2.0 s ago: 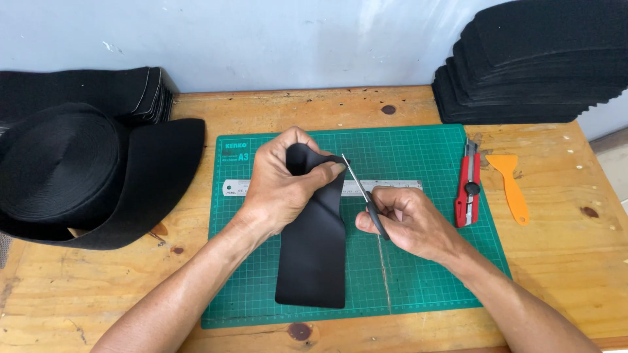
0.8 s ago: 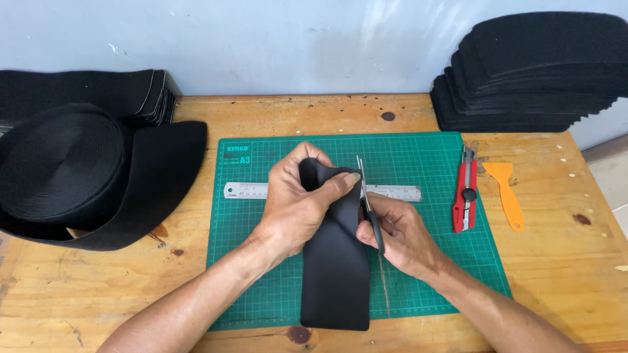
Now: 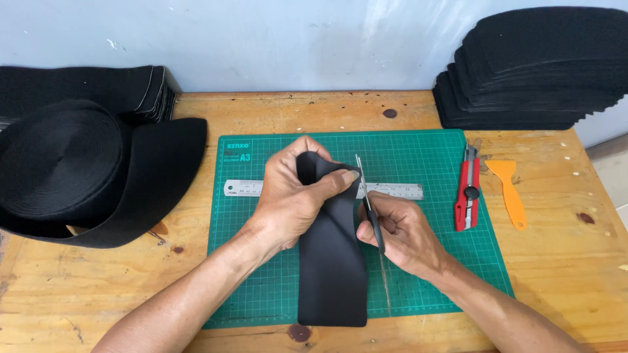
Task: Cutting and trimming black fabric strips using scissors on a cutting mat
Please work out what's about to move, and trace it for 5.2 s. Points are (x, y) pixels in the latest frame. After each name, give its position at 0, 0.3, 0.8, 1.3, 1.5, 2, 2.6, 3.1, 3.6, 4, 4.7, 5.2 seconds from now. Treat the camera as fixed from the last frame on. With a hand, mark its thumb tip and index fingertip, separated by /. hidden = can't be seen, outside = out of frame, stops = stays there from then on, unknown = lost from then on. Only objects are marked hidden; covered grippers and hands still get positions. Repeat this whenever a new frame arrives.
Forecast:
black fabric strip: (333, 243) (325, 242) (316, 243) (301, 238) (299, 240) (290, 238) (281, 238) (275, 237) (272, 237) (270, 235) (293, 238) (300, 253)
black-handled scissors: (368, 202) (367, 203) (365, 202) (362, 205) (364, 206) (362, 209) (360, 212) (361, 213) (362, 214) (366, 208) (431, 159) (395, 180)
left hand: (349, 174)/(331, 169) (346, 174)/(331, 166) (344, 176)/(330, 166) (335, 176)/(327, 165) (336, 177)/(329, 166) (331, 181)/(328, 169) (328, 183)/(326, 171) (327, 185)/(325, 171) (327, 188)/(321, 164) (328, 185)/(320, 161) (336, 185)/(331, 162) (352, 210)/(341, 194)
right hand: (347, 221)/(362, 235) (348, 226)/(367, 240) (347, 229)/(365, 241) (347, 229)/(366, 243) (347, 230)/(368, 242) (348, 235)/(369, 245) (348, 235)/(374, 248) (352, 236)/(380, 249) (354, 237)/(380, 248) (357, 229)/(381, 242) (404, 178)/(399, 166) (372, 200)/(393, 179)

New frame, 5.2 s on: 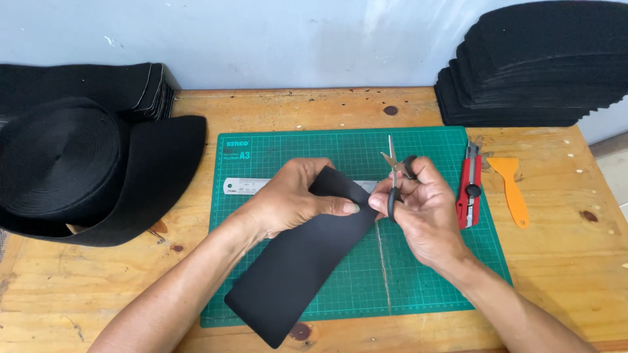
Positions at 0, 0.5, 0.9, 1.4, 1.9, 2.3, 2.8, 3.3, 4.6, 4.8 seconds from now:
black fabric strip: (299, 251) (255, 223) (255, 213) (271, 222) (296, 234) (289, 227) (277, 202) (285, 208) stops
black-handled scissors: (395, 177) (405, 169) (434, 161) (415, 180) (387, 180) (391, 179) (393, 190) (379, 200) (372, 204) (371, 203)
left hand: (352, 208)/(341, 192) (300, 176)/(294, 164) (299, 169)/(289, 156) (323, 184)/(319, 167) (345, 185)/(342, 180) (327, 169)/(325, 177) (309, 135)/(310, 141) (330, 169)/(314, 157) stops
right hand: (372, 198)/(393, 177) (380, 186)/(389, 174) (415, 172)/(400, 173) (381, 200)/(397, 169) (367, 203)/(386, 183) (369, 200)/(378, 206) (385, 214)/(402, 227) (370, 224)/(387, 233) (362, 229)/(386, 238) (361, 227)/(388, 238)

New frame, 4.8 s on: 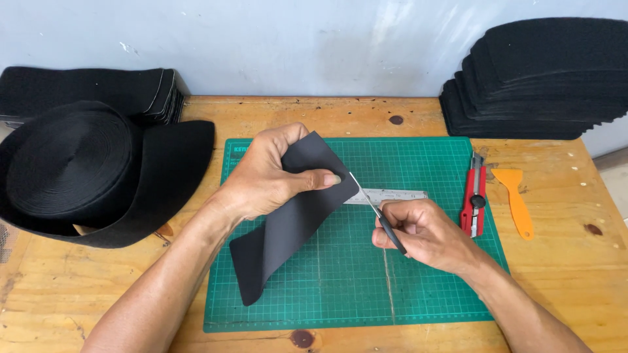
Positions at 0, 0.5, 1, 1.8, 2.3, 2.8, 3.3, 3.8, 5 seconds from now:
black fabric strip: (292, 218) (293, 220) (311, 251) (291, 215) (297, 221) (297, 219) (298, 220) (298, 221) (301, 226)
black-handled scissors: (377, 211) (386, 197) (388, 191) (382, 203) (370, 214) stops
left hand: (338, 179)/(320, 164) (341, 182)/(325, 168) (372, 220)/(362, 197) (335, 171)/(319, 155) (341, 178)/(324, 162) (341, 175)/(323, 160) (342, 177)/(324, 161) (342, 177)/(324, 161) (353, 186)/(336, 168)
right hand: (367, 235)/(393, 246) (368, 217)/(385, 233) (368, 215)/(388, 188) (373, 222)/(380, 239) (360, 232)/(372, 246) (355, 231)/(374, 249) stops

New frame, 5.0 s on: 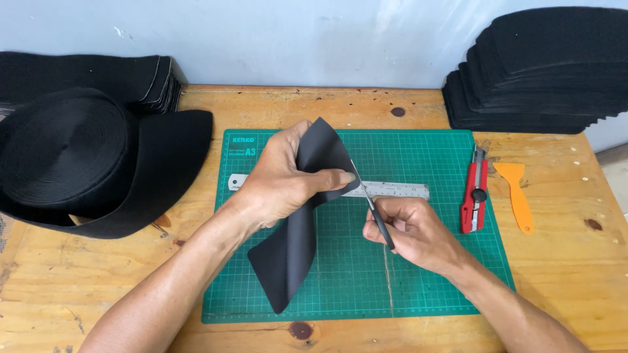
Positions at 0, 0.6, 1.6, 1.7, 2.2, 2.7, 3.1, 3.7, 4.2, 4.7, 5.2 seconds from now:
black fabric strip: (301, 218) (303, 224) (307, 252) (306, 252) (313, 232) (321, 236) (349, 232) (337, 211) (328, 198) (330, 203) (327, 204)
black-handled scissors: (371, 204) (372, 207) (389, 182) (387, 184) (385, 185) (382, 188) (402, 174) (413, 174) (380, 195) (375, 197) (373, 198)
left hand: (354, 178)/(337, 159) (355, 185)/(344, 164) (370, 222)/(363, 195) (366, 221)/(356, 198) (349, 183)/(352, 185) (360, 180)/(357, 181) (364, 200)/(366, 194) (362, 172)/(363, 177) (349, 155)/(354, 161) (353, 160)/(355, 168) (352, 160)/(356, 170)
right hand: (357, 227)/(377, 242) (358, 225)/(375, 243) (369, 209)/(384, 182) (369, 207)/(384, 182) (366, 215)/(387, 187) (357, 212)/(377, 187) (378, 201)/(401, 177) (389, 195)/(391, 196) (375, 216)/(383, 232) (367, 219)/(378, 234) (368, 220)/(377, 236)

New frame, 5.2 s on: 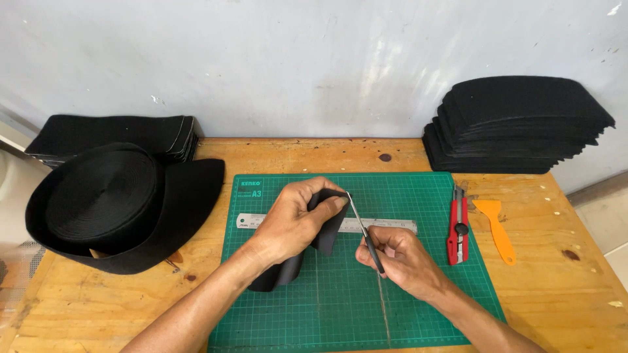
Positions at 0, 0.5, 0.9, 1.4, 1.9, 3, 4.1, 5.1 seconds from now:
black fabric strip: (324, 235) (322, 235) (328, 238) (337, 247) (339, 249) (332, 248) (316, 245) (306, 245)
left hand: (344, 198)/(348, 206) (343, 198)/(347, 205) (347, 201)/(347, 212) (354, 207)/(355, 217) (354, 206)/(355, 219) (353, 208)/(356, 217) (344, 209)/(345, 220) (336, 221)/(343, 228)
right hand: (361, 251)/(369, 266) (360, 251)/(371, 265) (358, 252)/(365, 265) (357, 251)/(362, 266) (356, 249)/(365, 265) (370, 248)/(360, 268) (356, 257)/(366, 268) (350, 259)/(372, 276)

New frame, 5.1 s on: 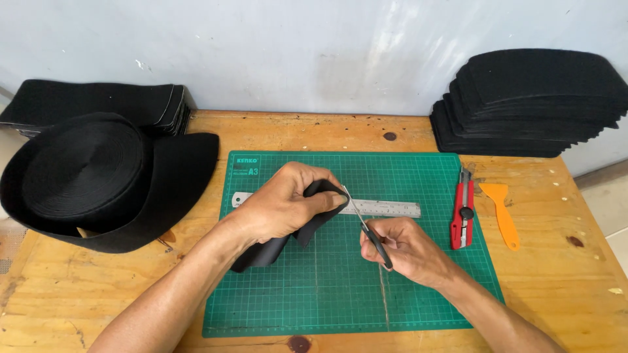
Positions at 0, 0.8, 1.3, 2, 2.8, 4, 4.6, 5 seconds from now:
black-handled scissors: (365, 227) (365, 228) (368, 227) (367, 227) (366, 227) (364, 228) (376, 213) (372, 215)
left hand: (339, 204)/(346, 211) (336, 205)/(339, 213) (336, 206)/(341, 215) (339, 206)/(344, 212) (339, 203)/(344, 208) (336, 202)/(342, 208) (338, 187)/(347, 187) (344, 187)/(353, 185)
right hand: (352, 243)/(373, 260) (356, 246)/(378, 260) (360, 246)/(382, 258) (356, 248)/(379, 258) (355, 248)/(380, 260) (354, 249)/(380, 262) (361, 230)/(381, 251) (355, 230)/(377, 250)

